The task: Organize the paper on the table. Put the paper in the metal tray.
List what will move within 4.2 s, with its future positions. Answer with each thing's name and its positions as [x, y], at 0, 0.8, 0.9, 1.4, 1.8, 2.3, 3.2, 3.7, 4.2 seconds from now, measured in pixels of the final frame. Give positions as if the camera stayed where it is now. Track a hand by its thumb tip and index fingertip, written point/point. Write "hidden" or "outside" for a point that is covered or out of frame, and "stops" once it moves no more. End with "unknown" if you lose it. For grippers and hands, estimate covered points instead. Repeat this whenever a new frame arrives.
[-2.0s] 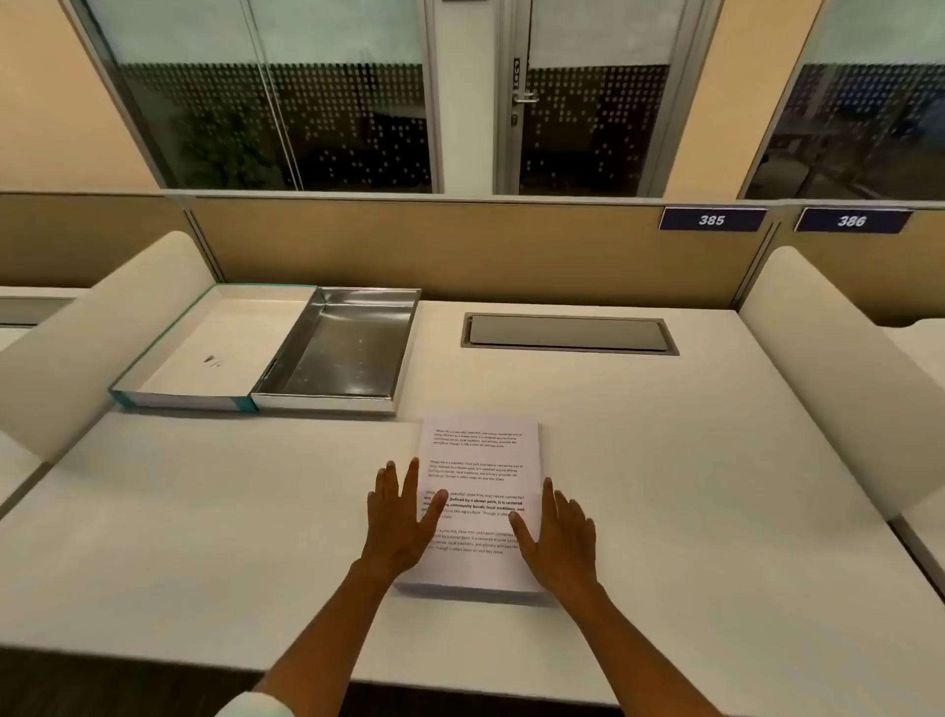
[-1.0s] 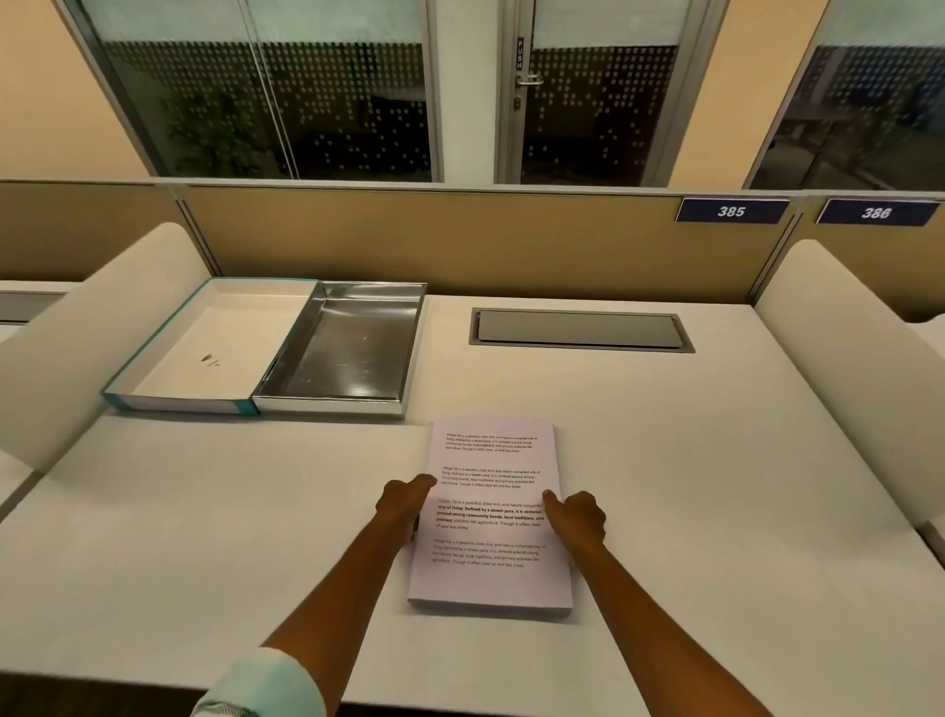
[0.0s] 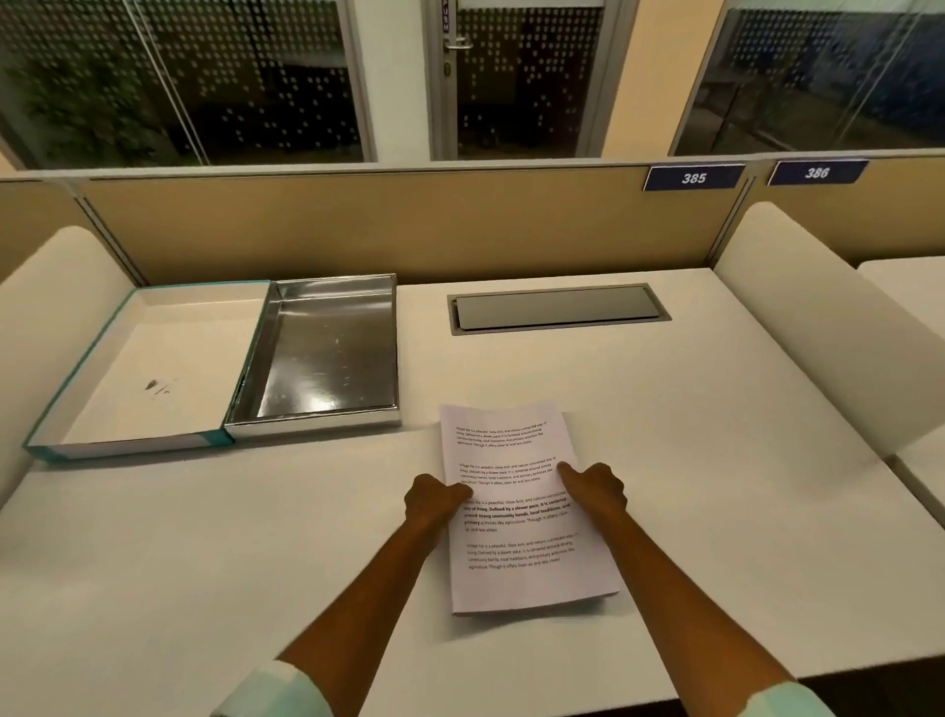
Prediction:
stack of printed paper: [517, 498] [520, 486] [522, 466] [535, 434] [546, 441] stops
left hand: [471, 492]/[456, 491] [476, 492]/[462, 487] [475, 471]/[464, 464] [476, 434]/[464, 426] [459, 343]/[473, 363] [462, 348]/[466, 354] [472, 354]/[468, 355] [464, 351]/[469, 359] [459, 343]/[465, 353]
right hand: [562, 463]/[579, 480] [570, 460]/[570, 472] [573, 440]/[568, 447] [596, 423]/[598, 412] [650, 343]/[614, 340] [627, 340]/[615, 343] [639, 346]/[620, 354] [635, 344]/[622, 346] [637, 339]/[619, 342]

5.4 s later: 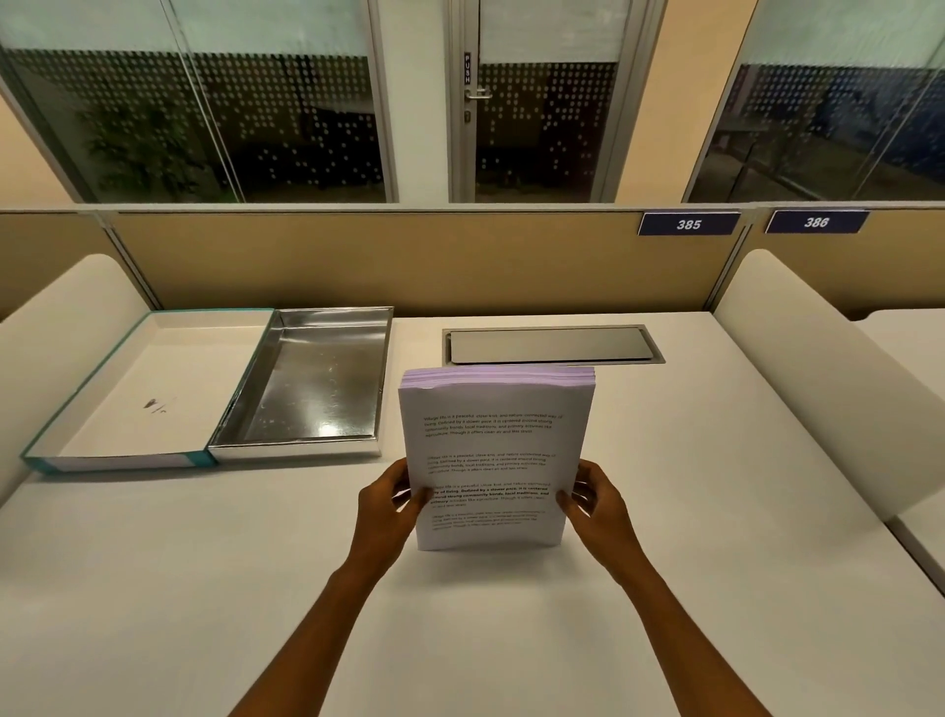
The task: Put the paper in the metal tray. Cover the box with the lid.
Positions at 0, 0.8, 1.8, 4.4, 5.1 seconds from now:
stack of printed paper: [495, 470] [455, 446] [326, 372] [307, 371] [307, 375]
left hand: [430, 492]/[425, 459] [396, 459]/[395, 440] [275, 369]/[273, 371] [277, 419]/[268, 370] [129, 445]/[130, 480]
right hand: [554, 494]/[562, 465] [516, 460]/[518, 440] [370, 377]/[376, 373] [312, 415]/[347, 368] [380, 418]/[379, 422]

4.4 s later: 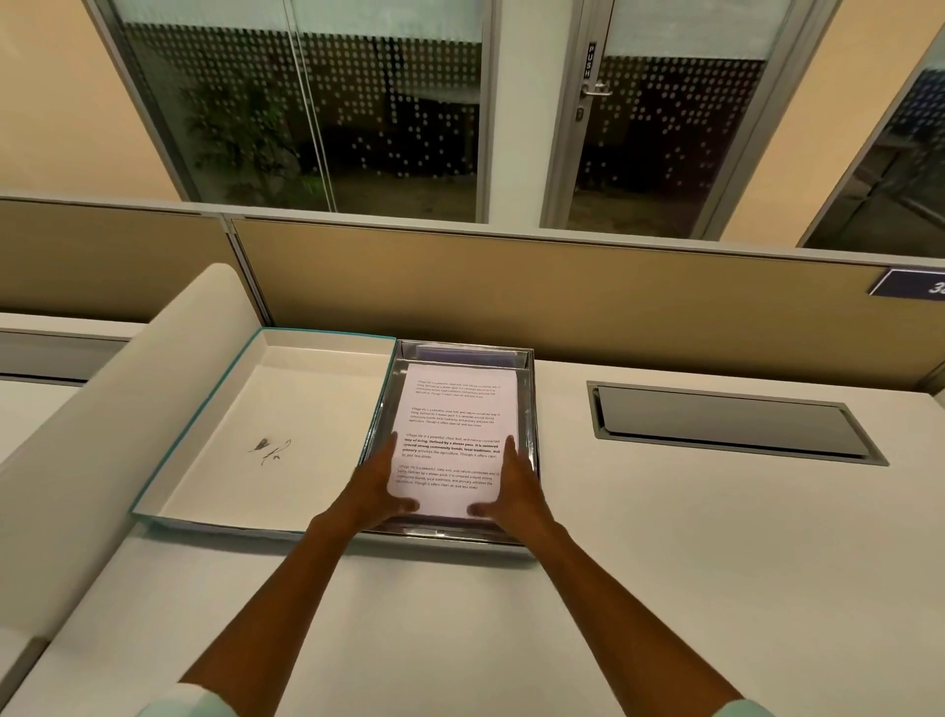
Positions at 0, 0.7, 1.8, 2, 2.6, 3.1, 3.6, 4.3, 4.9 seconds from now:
teal and white box lid: [281, 432] [280, 431] [310, 373] [397, 364] [448, 410] [448, 423] [451, 419] [458, 430] [458, 434]
left hand: [421, 502]/[410, 434] [252, 520]/[247, 559] [331, 479]/[269, 440] [378, 488]/[341, 434] [413, 554]/[441, 495] [426, 579]/[423, 510] [363, 497]/[342, 484] [380, 488]/[356, 462] [419, 459]/[402, 426]
right hand: [464, 503]/[501, 440] [546, 515]/[539, 517] [542, 519]/[536, 513] [540, 520]/[534, 514] [559, 475]/[539, 491] [523, 486]/[533, 477] [526, 486]/[533, 479] [514, 490]/[546, 466] [473, 462]/[501, 427]

